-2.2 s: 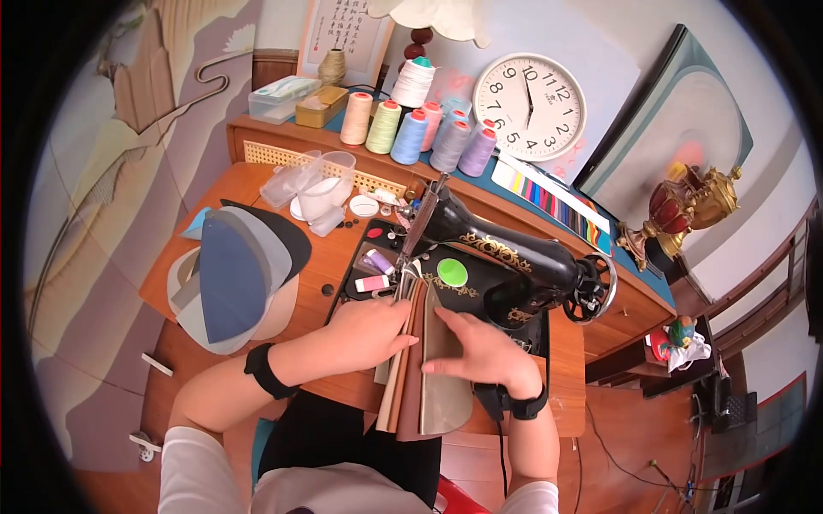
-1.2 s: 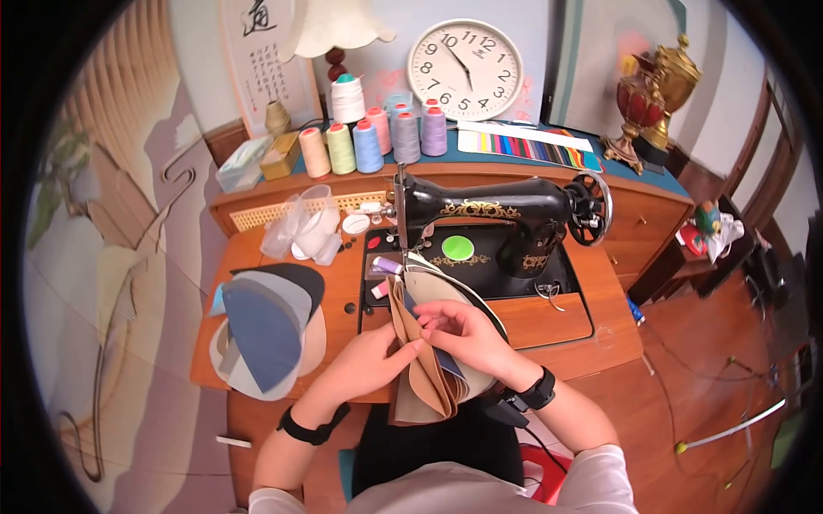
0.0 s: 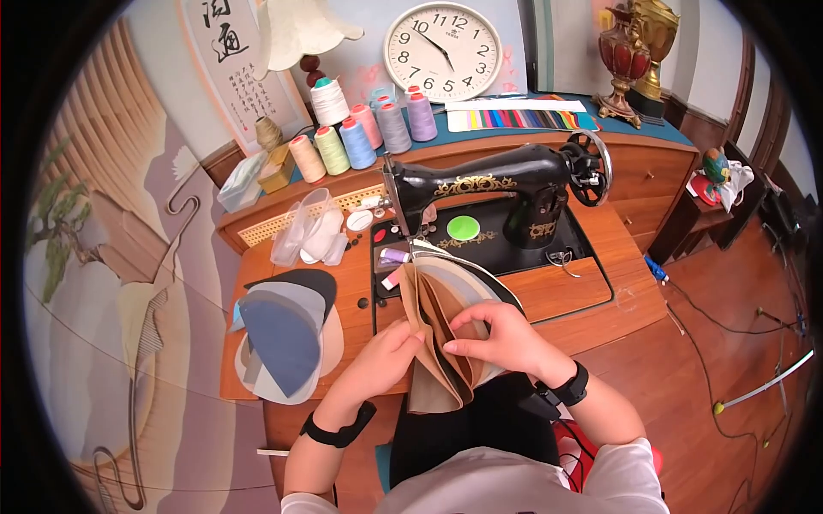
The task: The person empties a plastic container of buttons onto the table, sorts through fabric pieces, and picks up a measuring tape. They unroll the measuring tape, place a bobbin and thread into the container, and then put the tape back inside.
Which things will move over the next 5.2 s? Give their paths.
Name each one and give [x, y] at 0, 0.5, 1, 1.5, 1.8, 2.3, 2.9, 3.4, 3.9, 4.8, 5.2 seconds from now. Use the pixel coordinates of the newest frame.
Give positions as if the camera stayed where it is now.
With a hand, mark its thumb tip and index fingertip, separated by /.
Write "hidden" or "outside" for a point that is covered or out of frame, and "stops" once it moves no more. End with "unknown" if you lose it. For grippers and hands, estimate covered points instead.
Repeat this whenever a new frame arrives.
tan leather swatch with metallic face: [424, 353] [426, 352] [438, 349] [319, 347] [308, 325] stops
dark brown leather swatch: [447, 353] [462, 357] [419, 292] [441, 343] [443, 346] [412, 353] [422, 350] [329, 338] [343, 339] stops
caramel leather swatch: [459, 362] hidden hidden hidden hidden [412, 351] [452, 340] [435, 335] [428, 338] [360, 319] [294, 327]
bunch of beige, blue and gray swatches: [463, 293] [456, 289] [468, 294] [463, 294] [459, 285] [432, 339] [472, 319] [473, 314] [464, 310] [446, 327] [497, 281]
left hand: [420, 333]/[427, 331] [426, 337]/[429, 333] [425, 340]/[425, 335] [278, 315]/[277, 322] [279, 305]/[266, 286] [405, 322]/[397, 333] [396, 333]/[386, 342] [286, 315]/[277, 325] [324, 310]/[314, 294] [313, 314]/[325, 311] [252, 314]/[251, 306]
right hand: [449, 347]/[455, 327] [443, 347]/[455, 330] [442, 336]/[462, 335] [447, 327]/[468, 333] [443, 313]/[454, 327] [421, 335]/[421, 284] [461, 334]/[468, 321] [469, 330]/[479, 318] [456, 324]/[463, 314] [452, 318]/[459, 308] [524, 246]/[525, 239]

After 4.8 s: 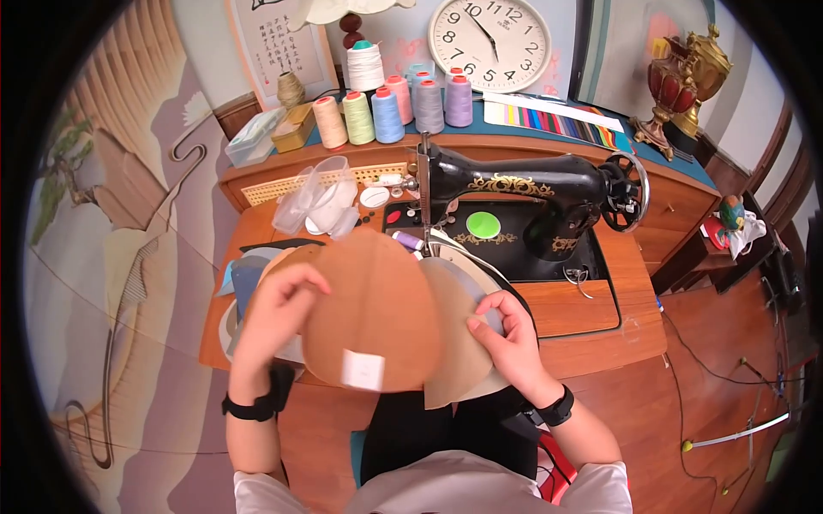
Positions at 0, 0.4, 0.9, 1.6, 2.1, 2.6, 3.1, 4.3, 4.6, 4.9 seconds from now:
caramel leather swatch: [373, 312] [293, 305] [244, 338] stops
bunch of beige, blue and gray swatches: [460, 332] [527, 295] [370, 310] [293, 305] [285, 297] [283, 286] [281, 284] [293, 297] stops
bunch of cream, black and slate swatches: [481, 276] [481, 276] [481, 276] [481, 276] [481, 276] [481, 276] [481, 276] [466, 318] [438, 342] [433, 344]
left hand: [318, 297]/[333, 296] [247, 284]/[248, 275] [368, 291]/[363, 280] [242, 260]/[246, 270] [272, 278]/[276, 258] [264, 273]/[278, 255] [260, 287]/[249, 247] [477, 353]/[464, 331] [450, 307]/[434, 324] [438, 314]/[427, 326]
right hand: [470, 324]/[478, 314] [561, 264]/[564, 257] [363, 278]/[372, 238] [299, 253]/[291, 231] [274, 266]/[260, 235] [280, 231]/[282, 197] [299, 224]/[294, 199] [489, 313]/[504, 286] [461, 309]/[446, 298] [450, 325]/[441, 289]

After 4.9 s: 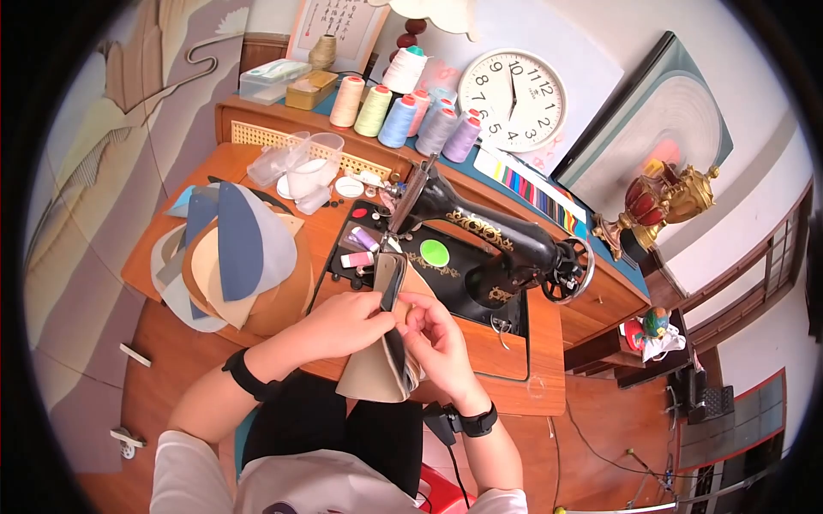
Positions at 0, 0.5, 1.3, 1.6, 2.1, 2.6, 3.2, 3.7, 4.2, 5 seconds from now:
bunch of cream, black and slate swatches: [383, 341] [389, 338] [390, 337] [385, 322] [384, 320] [282, 215] [245, 230] stops
left hand: [392, 316]/[373, 323] [379, 320]/[390, 295] [384, 321]/[376, 312] [340, 295]/[329, 295] [348, 302]/[344, 291] [218, 189]/[217, 176] [189, 222]/[198, 187] [260, 268]/[260, 226] [317, 308]/[326, 258] [432, 305]/[435, 271]
right hand: [399, 329]/[402, 294] [421, 325]/[423, 287] [411, 334]/[420, 318] [437, 335]/[448, 303] [428, 351]/[434, 308] [339, 270]/[340, 229] [298, 238]/[299, 214] [321, 275]/[332, 241] [401, 322]/[434, 297] [423, 290]/[406, 288]

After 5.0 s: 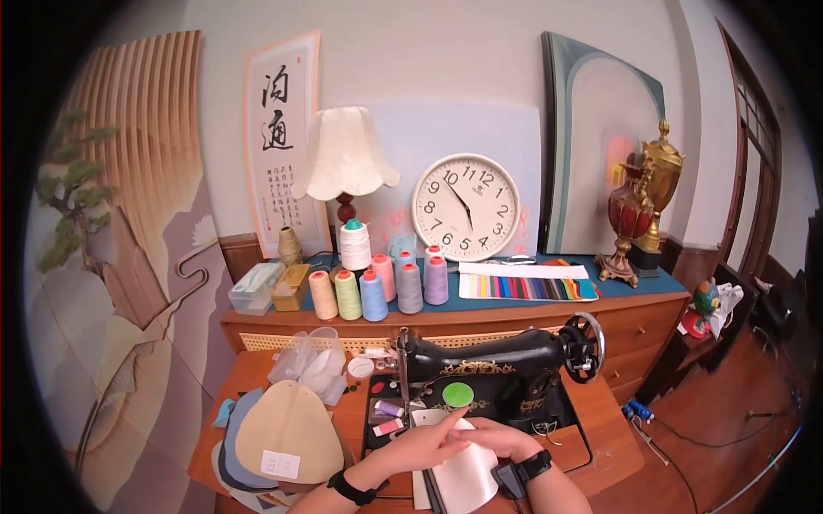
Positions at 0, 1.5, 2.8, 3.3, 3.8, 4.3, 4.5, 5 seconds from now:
bunch of white and light gray swatches: [460, 469] [455, 468] [455, 448] [461, 441] [456, 442] stops
dark gray leather swatch: [433, 486] [434, 484] [461, 402] [472, 412] [482, 421] [491, 429] [486, 421] [497, 422]
left hand: [465, 447]/[460, 414] [435, 443]/[448, 421] [442, 424]/[434, 434] [442, 430]/[438, 434] [422, 426]/[425, 407] [416, 423]/[434, 414] [403, 418]/[414, 424] [433, 416]/[428, 431]
right hand: [454, 434]/[441, 436] [452, 435]/[449, 438] [479, 421]/[470, 422] [488, 416]/[475, 415] [479, 408]/[481, 408] [479, 406]/[469, 407] [487, 408]/[481, 405] [498, 407]/[498, 403]

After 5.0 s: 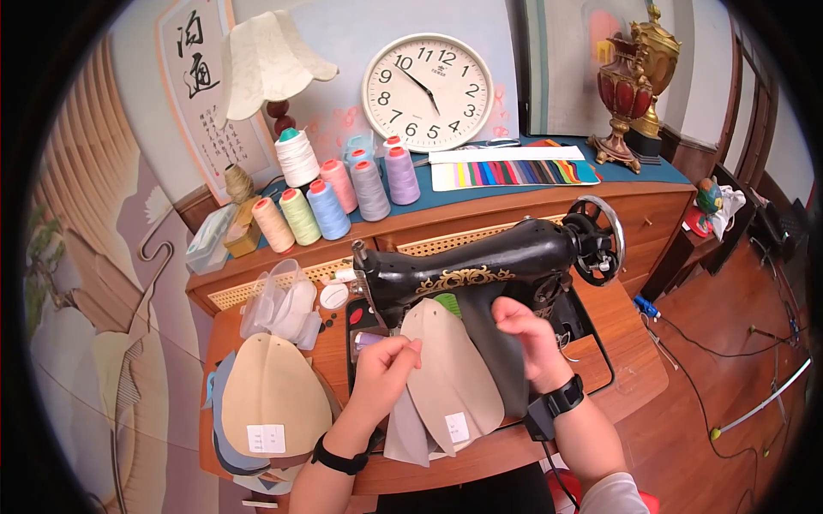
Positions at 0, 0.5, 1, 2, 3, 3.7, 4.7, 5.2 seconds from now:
bunch of white and light gray swatches: [444, 379] [411, 430] [401, 433] [274, 428] [283, 408] stops
dark gray leather swatch: [499, 344] [465, 386] [458, 388] [270, 378] [290, 379] [261, 350] [239, 409] [239, 409]
ivory leather swatch with gray back: hidden hidden hidden [436, 397] [432, 411] [433, 409] [431, 413] [436, 407]
left hand: [417, 347]/[414, 367] [456, 382]/[430, 382] [417, 369]/[393, 370] [223, 399]/[213, 389] [269, 399]/[243, 350] [207, 353]/[198, 337] [302, 413]/[301, 381] [458, 444]/[437, 429]
right hand: [498, 325]/[497, 319] [462, 379]/[460, 370] [478, 326]/[473, 320] [456, 379]/[454, 352] [459, 395]/[455, 369] [463, 394]/[455, 370] [453, 399]/[452, 371] [450, 399]/[459, 388]

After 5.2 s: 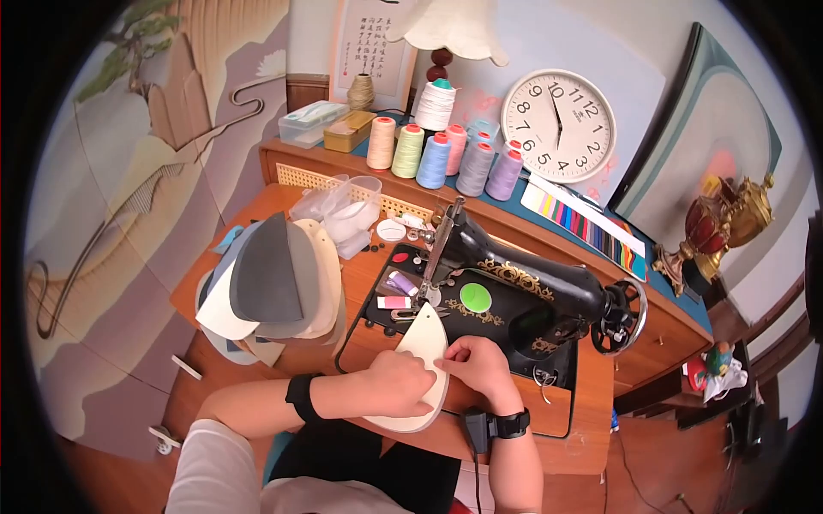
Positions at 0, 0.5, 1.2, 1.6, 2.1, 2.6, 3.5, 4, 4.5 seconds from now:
ivory leather swatch with gray back: [414, 370] [414, 370] [398, 369] [280, 269] [285, 270] [289, 285] stops
left hand: [423, 406]/[413, 384] [432, 410]/[408, 385] [385, 335]/[376, 335] [239, 222]/[241, 235] [270, 249]/[274, 224] [427, 355]/[418, 341] [283, 204]/[288, 200] [297, 209]/[295, 206] [307, 224]/[300, 219]
right hand: [439, 366]/[450, 362] [439, 360]/[450, 360] [453, 332]/[454, 344] [452, 333]/[454, 346] [446, 346]/[455, 348] stops

